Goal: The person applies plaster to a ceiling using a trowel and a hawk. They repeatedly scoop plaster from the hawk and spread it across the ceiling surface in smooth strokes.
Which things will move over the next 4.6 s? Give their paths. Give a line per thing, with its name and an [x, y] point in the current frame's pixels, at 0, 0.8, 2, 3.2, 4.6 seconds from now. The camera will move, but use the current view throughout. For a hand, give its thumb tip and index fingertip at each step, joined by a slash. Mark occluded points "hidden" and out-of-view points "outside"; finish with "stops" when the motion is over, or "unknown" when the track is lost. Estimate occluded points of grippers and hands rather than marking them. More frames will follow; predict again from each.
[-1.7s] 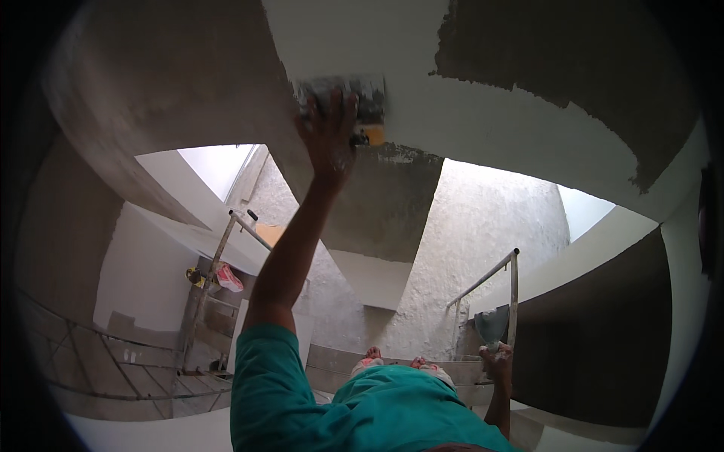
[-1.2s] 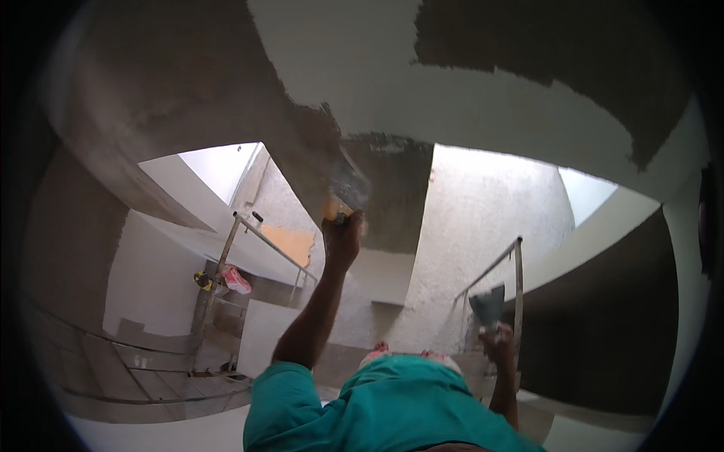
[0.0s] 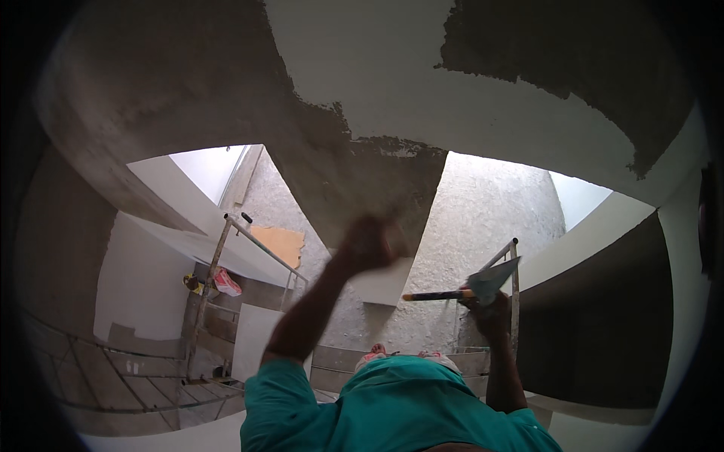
wide plastering scraper with orange and black grip: [441, 296] [471, 324] [476, 322] [391, 287] [356, 54]
small triangular metal putty knife: [491, 280] [522, 313] [527, 304] [455, 284] [518, 304]
left hand: [404, 242]/[399, 217] [345, 76]/[339, 35] [288, 126]/[269, 103] [377, 305]/[378, 296] [345, 81]/[373, 36]
right hand: [461, 299]/[466, 289] [496, 328]/[497, 322] [499, 327]/[503, 319] [436, 316]/[446, 310] [497, 327]/[499, 325]

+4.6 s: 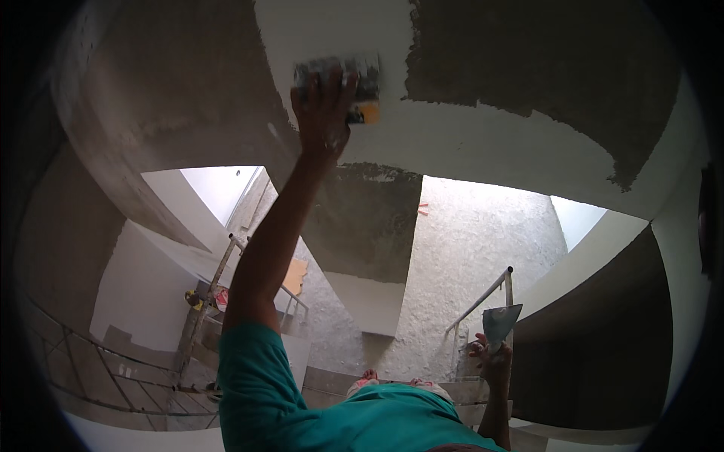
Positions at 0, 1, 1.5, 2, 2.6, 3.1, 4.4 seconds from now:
wide plastering scraper with orange and black grip: [339, 90] [289, 46] [338, 179] [356, 36] [330, 269] [327, 335] hidden
small triangular metal putty knife: [499, 323] [496, 325] [494, 325] [484, 325] [480, 318] [460, 311] [481, 333]
left hand: [332, 113]/[352, 74] [282, 72]/[298, 30] [339, 195]/[347, 168] [343, 60]/[369, 13] [318, 385]/[314, 387] [324, 345]/[324, 335] unknown
right hand: [477, 346]/[480, 344] [473, 346]/[477, 340] [472, 346]/[476, 340] [469, 349]/[470, 345] [471, 343]/[479, 346] [457, 336]/[467, 340] [465, 355]/[471, 361]

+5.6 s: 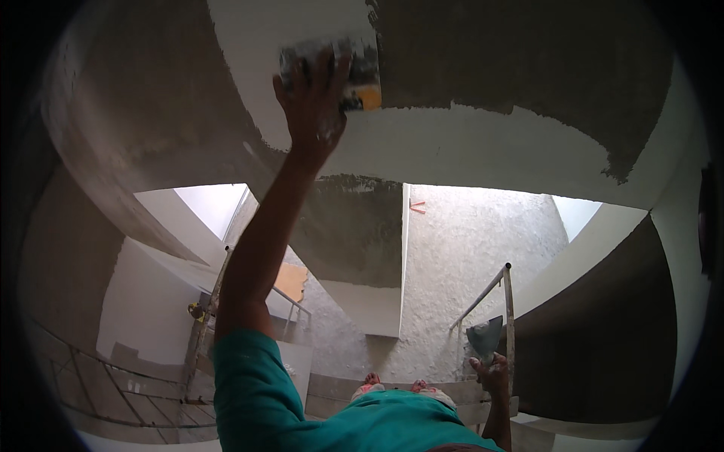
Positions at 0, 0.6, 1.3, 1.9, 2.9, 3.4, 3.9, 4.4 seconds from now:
wide plastering scraper with orange and black grip: [333, 77] [333, 200] hidden hidden [312, 186] [331, 294] [317, 129] [312, 80]
small triangular metal putty knife: [485, 338] [483, 338] [473, 334] [467, 333] [475, 339] [464, 330] [469, 336] [487, 343]
left hand: [330, 102]/[347, 58] [334, 211]/[342, 183] unknown
right hand: [473, 360]/[478, 366] [475, 362]/[479, 365] [457, 357]/[462, 360] [455, 357]/[461, 362] [465, 361]/[471, 366] [455, 355]/[461, 359] [463, 360]/[469, 364] [478, 366]/[484, 369]

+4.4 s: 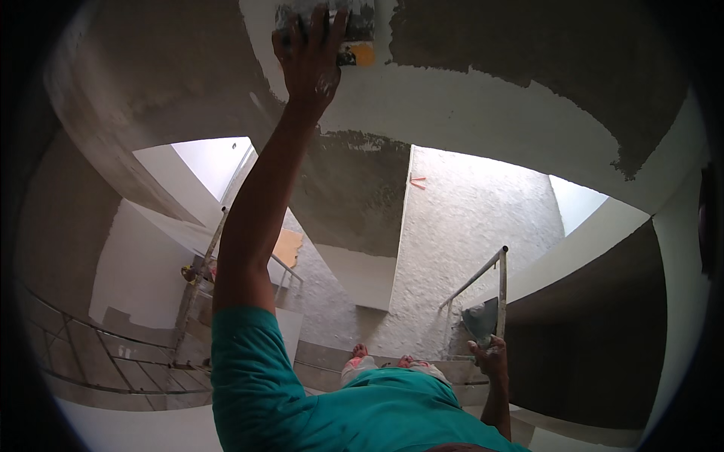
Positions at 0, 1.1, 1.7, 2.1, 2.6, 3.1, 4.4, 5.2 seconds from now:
wide plastering scraper with orange and black grip: [328, 32] [341, 165] [335, 18] [330, 18] [346, 117] [366, 243] [305, 381] [275, 406]
small triangular metal putty knife: [481, 321] [476, 324] [477, 323] [477, 322] [475, 321] [456, 301] [438, 289] [388, 335]
left hand: [324, 53]/[345, 12] [344, 172]/[352, 145] [326, 42]/outside [328, 39]/outside [344, 128]/[359, 98] [371, 264]/[364, 248] [308, 391]/[303, 390] [277, 416]/[274, 410]
right hand: [470, 343]/[476, 348] [467, 346]/[473, 351] [466, 346]/[471, 350] [467, 345]/[472, 349] [465, 344]/[471, 349] [449, 331]/[456, 329] [436, 310]/[444, 318] [383, 359]/[391, 360]

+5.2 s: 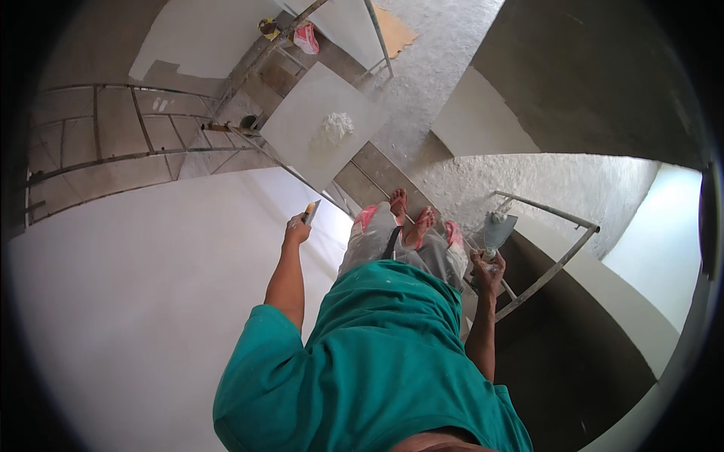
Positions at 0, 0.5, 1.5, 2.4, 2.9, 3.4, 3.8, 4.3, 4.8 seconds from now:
wide plastering scraper with orange and black grip: [311, 211] [337, 188] [329, 153] [322, 166] [319, 157] [327, 163] [323, 166] [313, 160] [336, 152]
small triangular metal putty knife: [497, 231] [468, 185] [429, 139] [425, 138] [426, 140] [424, 141] [425, 140] [425, 141] [408, 135]
left hand: [306, 225]/[307, 215] [328, 199]/[332, 188] [325, 159]/[327, 151] [323, 175]/[320, 170] [319, 164]/[316, 161] [331, 166]/[326, 158] [323, 175]/[320, 169] [312, 166]/[310, 162] [334, 160]/[333, 153]
right hand: [473, 250]/[478, 256] [456, 205]/[461, 207] [424, 155]/[429, 155] [423, 154]/[429, 155] [424, 157]/[430, 157] [423, 157]/[429, 158] [423, 157]/[430, 157] [424, 158]/[431, 159] [411, 151]/[416, 151]

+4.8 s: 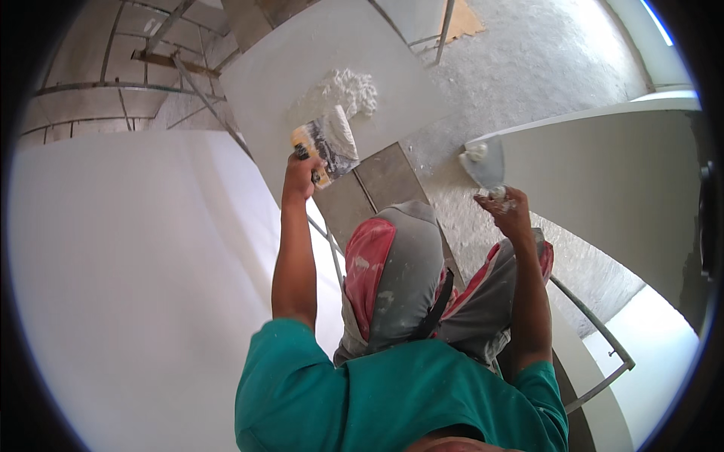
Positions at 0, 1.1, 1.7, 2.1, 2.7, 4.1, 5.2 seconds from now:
small triangular metal putty knife: [484, 164] hidden [629, 431] [589, 443] outside hidden hidden

